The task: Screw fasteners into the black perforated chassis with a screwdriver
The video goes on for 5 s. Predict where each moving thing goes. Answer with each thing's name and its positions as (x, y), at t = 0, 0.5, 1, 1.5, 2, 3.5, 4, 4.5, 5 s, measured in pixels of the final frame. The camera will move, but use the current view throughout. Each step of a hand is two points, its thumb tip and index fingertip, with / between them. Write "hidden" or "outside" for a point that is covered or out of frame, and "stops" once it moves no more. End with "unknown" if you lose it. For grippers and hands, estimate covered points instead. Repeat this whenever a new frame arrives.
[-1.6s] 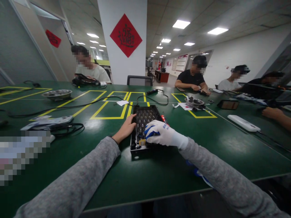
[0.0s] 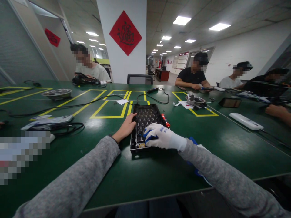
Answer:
right hand: (147, 145)/(147, 143) (147, 144)/(147, 143) (147, 145)/(146, 143) (147, 145)/(146, 143) (147, 144)/(146, 142) (147, 145)/(146, 143) (146, 145)/(146, 143) (147, 139)/(147, 141) (152, 123)/(153, 121)

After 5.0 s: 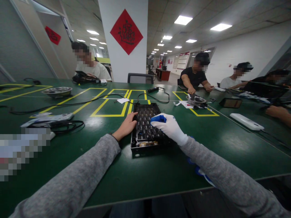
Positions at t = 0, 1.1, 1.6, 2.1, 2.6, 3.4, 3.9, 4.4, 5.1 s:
right hand: (153, 122)/(153, 120) (153, 130)/(154, 131) (153, 127)/(154, 129) (151, 124)/(154, 120) (141, 129)/(140, 129) (142, 131)/(141, 132) (141, 138)/(140, 139) stops

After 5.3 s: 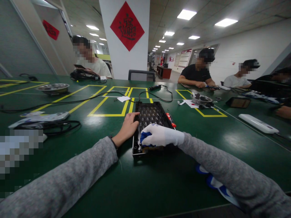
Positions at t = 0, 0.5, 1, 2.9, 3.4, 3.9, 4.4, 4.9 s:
red and black screwdriver: (171, 121) (171, 121) (171, 121) hidden (155, 106) stops
left hand: (136, 122)/(140, 114) (136, 122)/(140, 114) (136, 122)/(140, 114) (144, 132)/(148, 133) (148, 136)/(146, 138) (148, 139)/(146, 141) (148, 138)/(147, 142) (148, 137)/(147, 138)

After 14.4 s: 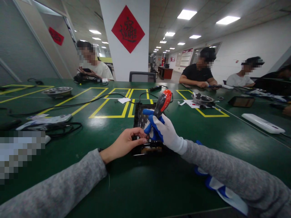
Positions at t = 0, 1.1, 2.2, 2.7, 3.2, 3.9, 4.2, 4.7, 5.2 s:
red and black screwdriver: (157, 113) (155, 112) (153, 111) (154, 112) (154, 112) (154, 112) (153, 112) (150, 113) (150, 113)
right hand: (152, 116)/(146, 113) (154, 115)/(147, 111) (154, 114)/(146, 110) (155, 114)/(146, 109) (153, 115)/(150, 108) (159, 112)/(150, 107) (156, 114)/(150, 108) (152, 115)/(146, 109) (152, 115)/(145, 110)

